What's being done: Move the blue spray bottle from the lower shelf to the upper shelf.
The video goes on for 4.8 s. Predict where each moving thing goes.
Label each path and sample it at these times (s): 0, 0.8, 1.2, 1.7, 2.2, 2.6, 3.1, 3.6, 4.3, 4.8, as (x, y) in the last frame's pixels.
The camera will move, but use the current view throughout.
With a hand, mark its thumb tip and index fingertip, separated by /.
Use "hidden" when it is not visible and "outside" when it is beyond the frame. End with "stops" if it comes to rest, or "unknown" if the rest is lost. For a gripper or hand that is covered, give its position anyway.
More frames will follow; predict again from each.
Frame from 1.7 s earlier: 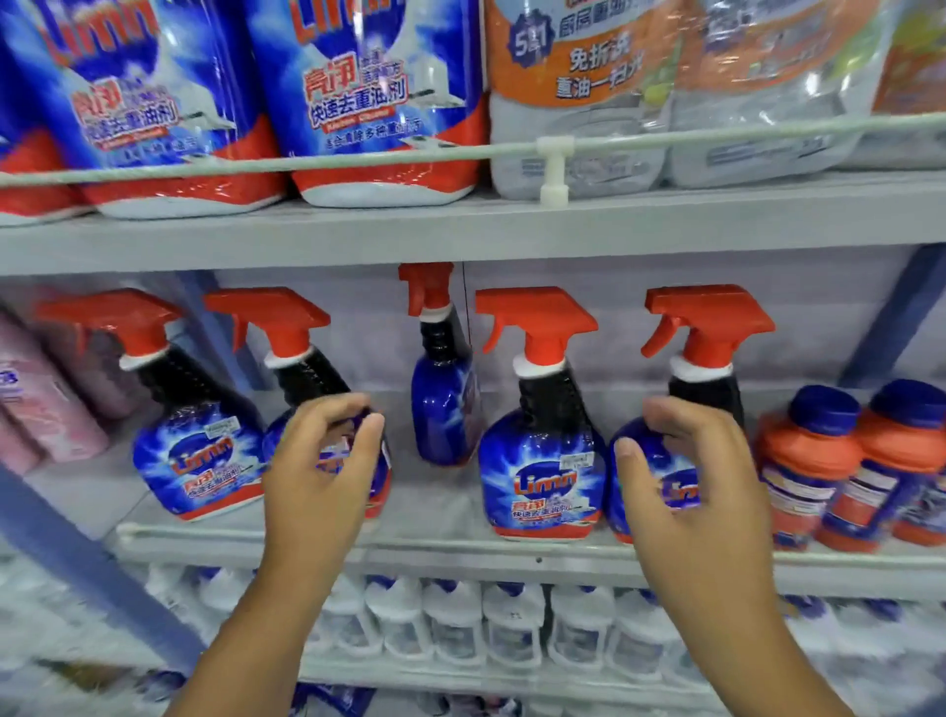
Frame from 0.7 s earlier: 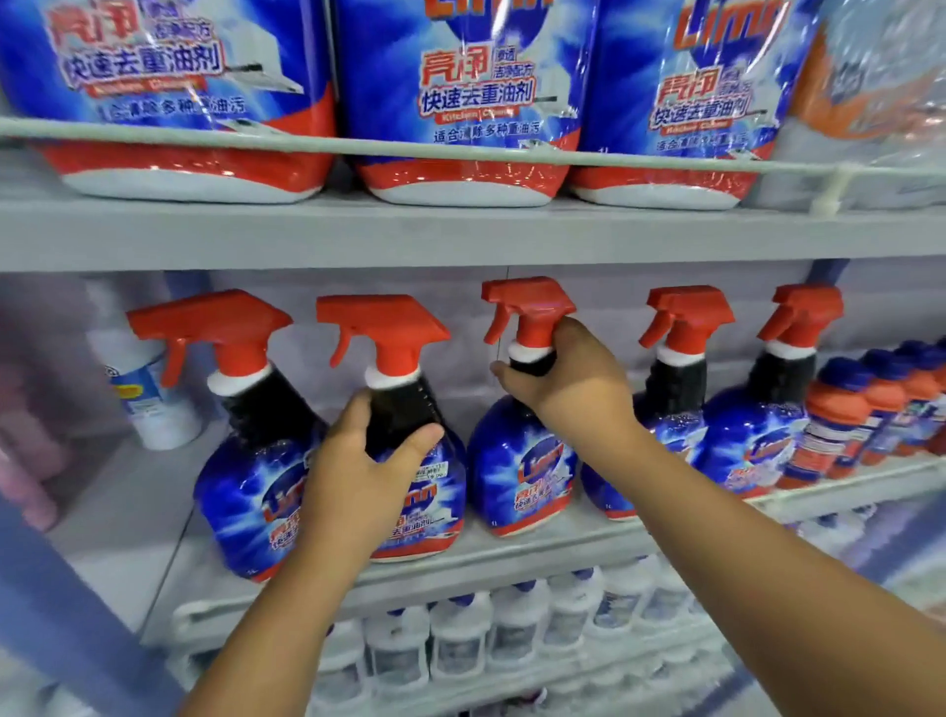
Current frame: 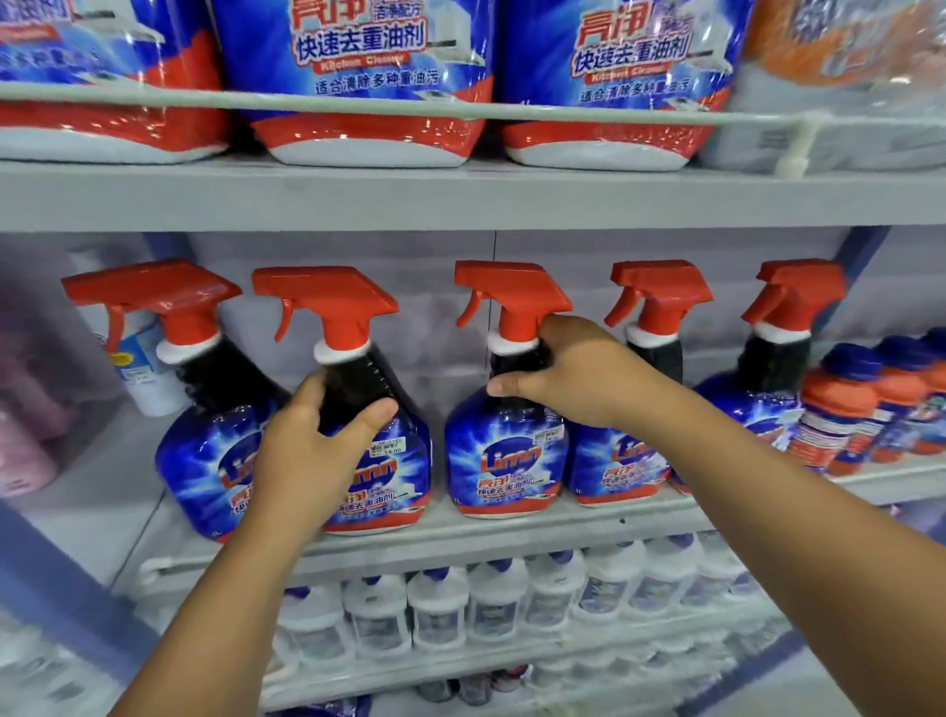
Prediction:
blue spray bottle with red trigger: (217, 429) (217, 429) (217, 429) (227, 428) (237, 428) (239, 425) (240, 426) (242, 432) (223, 454) (223, 454)
left hand: (385, 399)/(364, 380) (405, 396)/(379, 376) (184, 366)/(121, 358) (230, 403)/(213, 381) (234, 411)/(228, 388) (235, 408)/(227, 388) (232, 408)/(224, 390) (237, 419)/(224, 394) (397, 409)/(380, 377) (534, 414)/(479, 357)
right hand: (487, 383)/(508, 355) (489, 384)/(505, 349) (525, 373)/(555, 362) (348, 395)/(370, 346) (353, 399)/(370, 357) (352, 402)/(369, 360) (353, 402)/(372, 360) (356, 408)/(369, 356) (508, 403)/(514, 355) (634, 391)/(643, 341)

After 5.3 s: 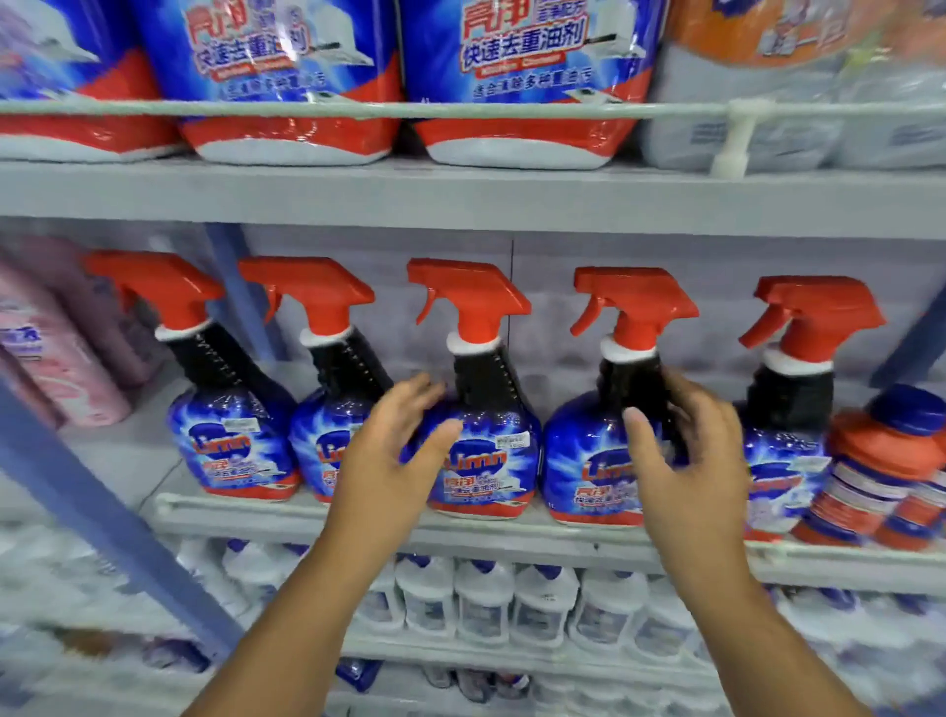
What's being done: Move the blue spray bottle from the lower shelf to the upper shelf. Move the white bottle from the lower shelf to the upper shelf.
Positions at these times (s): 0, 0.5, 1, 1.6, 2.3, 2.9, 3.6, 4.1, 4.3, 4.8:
round white bottle with blue label: (191, 312) (191, 312) (191, 312) (191, 312) (164, 326) outside outside outside stops
pink toilet cleaner bottle: hidden outside outside outside outside outside outside outside (41, 347) (17, 285)
left hand: (446, 429)/(429, 382) (37, 548)/(7, 517) outside outside outside outside outside outside outside outside
right hand: (627, 419)/(655, 382) (231, 551)/(261, 488) outside (69, 367)/(96, 351) (125, 329)/(160, 333) outside outside outside/(13, 383) (97, 379)/(121, 371) (36, 383)/(74, 351)

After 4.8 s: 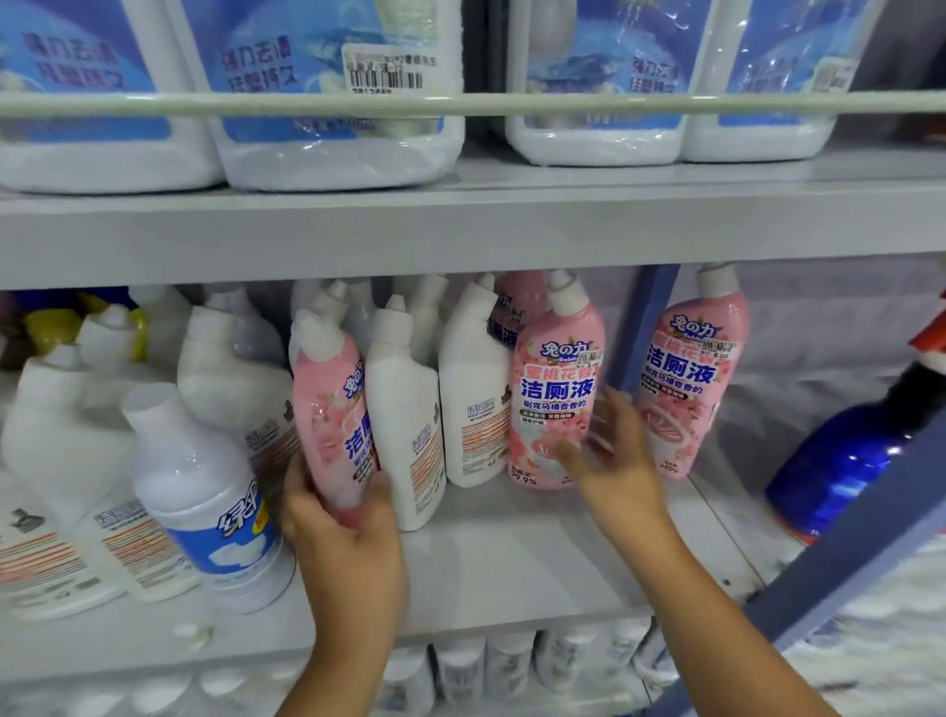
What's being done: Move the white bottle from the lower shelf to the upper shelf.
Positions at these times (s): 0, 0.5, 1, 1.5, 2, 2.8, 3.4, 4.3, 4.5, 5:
round white bottle with blue label: (211, 503) (211, 503) (211, 503) (211, 503) (211, 503) (211, 503) (211, 503) (188, 505) (209, 497) (369, 451)
round white bottle with blue label: hidden hidden (367, 328) (367, 328) (367, 328) (373, 372) (369, 376) (445, 475) (436, 477) (478, 487)
pink toilet cleaner bottle: (556, 387) (667, 412) (667, 307) (667, 307) (667, 307) hidden hidden hidden hidden hidden
pink toilet cleaner bottle: (336, 424) (423, 458) (571, 443) (645, 422) (648, 411) stops
white angled-neck toilet cleaner bottle: (405, 418) (405, 418) (405, 418) (451, 417) (533, 406) stops
white angled-neck toilet cleaner bottle: hidden (328, 384) (328, 384) (328, 384) (328, 384) (315, 446) (311, 437) (242, 414) stops
left hand: (385, 473)/(327, 453) (444, 528)/(426, 488) (498, 461)/(465, 445) (496, 437)/(437, 369) (403, 387)/(357, 354) (317, 390)/(285, 347) (338, 453)/(278, 428) (221, 537)/(206, 513) (260, 527)/(196, 493) (396, 479)/(356, 430)
right hand: (552, 446)/(582, 401) (631, 459)/(662, 442) (563, 506)/(595, 431) (592, 463)/(648, 427) (620, 481)/(657, 480) (335, 285)/(347, 290) (381, 288)/(396, 286) (413, 495)/(448, 399) (395, 530)/(435, 449) (438, 548)/(485, 455)

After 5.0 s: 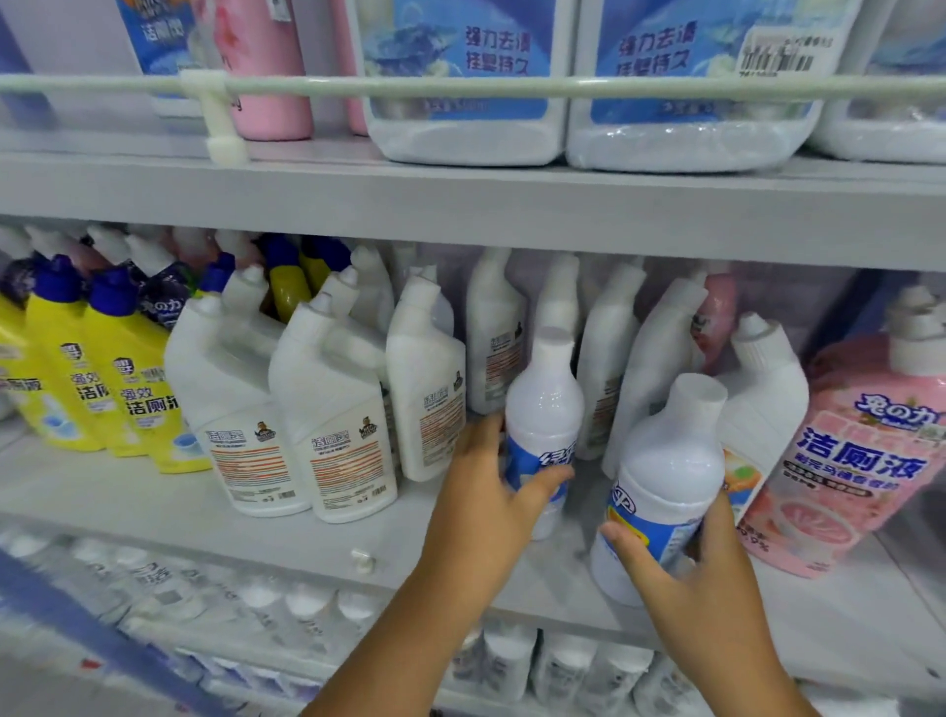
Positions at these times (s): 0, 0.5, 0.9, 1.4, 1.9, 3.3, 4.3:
round white bottle with blue label: (439, 313) (439, 313) (439, 313) (448, 349) (421, 419) (181, 426) (369, 455)
round white bottle with blue label: hidden hidden hidden hidden (417, 308) (397, 331) (492, 487)
white angled-neck toilet cleaner bottle: (426, 381) (454, 365) (524, 373) (520, 362) stops
left hand: (567, 465)/(527, 411) (484, 342)/(449, 318) (557, 344)/(539, 318) (457, 286)/(440, 293) (418, 365)/(416, 350) (276, 400)/(264, 380) (428, 506)/(385, 438)
right hand: (605, 542)/(660, 461) (608, 542)/(664, 462) (609, 541)/(666, 465) (610, 544)/(661, 459) (639, 532)/(721, 460) (413, 263)/(418, 280) (461, 539)/(498, 474)

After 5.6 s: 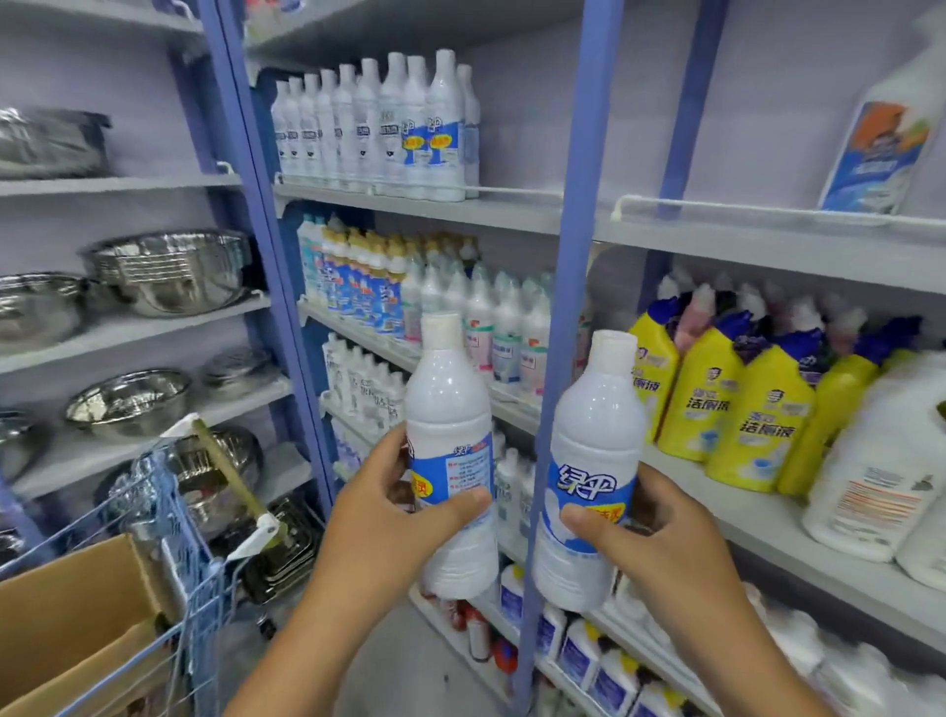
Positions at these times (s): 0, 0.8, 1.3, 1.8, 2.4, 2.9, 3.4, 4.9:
round white bottle with blue label: (451, 455) (429, 215) (472, 94) (504, 144) (499, 144) (486, 144) (486, 146) (450, 126)
round white bottle with blue label: (590, 473) (507, 215) (488, 62) (517, 128) (503, 126) (496, 129) (486, 130) (474, 123)
left hand: (482, 502)/(458, 440) (436, 218)/(430, 190) (473, 99)/(465, 84) (503, 137)/(490, 127) (502, 40)/(505, 50) (494, 53)/(485, 67) (494, 58)/(480, 69) (430, 60)/(432, 41)
right hand: (564, 520)/(581, 477) (481, 252)/(496, 205) (487, 84)/(500, 75) (515, 137)/(523, 137) (510, 26)/(560, 19) (518, 46)/(530, 49) (505, 48)/(520, 50) (499, 64)/(531, 47)

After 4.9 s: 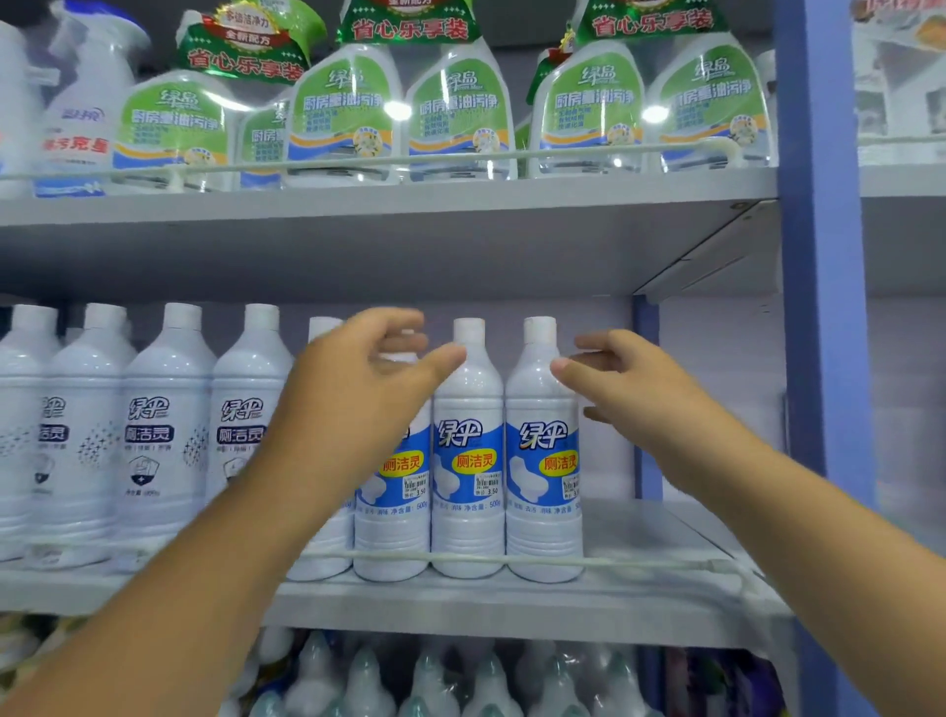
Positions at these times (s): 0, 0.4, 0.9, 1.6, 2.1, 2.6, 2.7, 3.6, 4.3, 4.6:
left hand: (462, 342)/(434, 309) outside/(473, 636) outside outside outside outside outside outside unknown
right hand: (550, 355)/(570, 335) (674, 700)/(669, 619) outside unknown

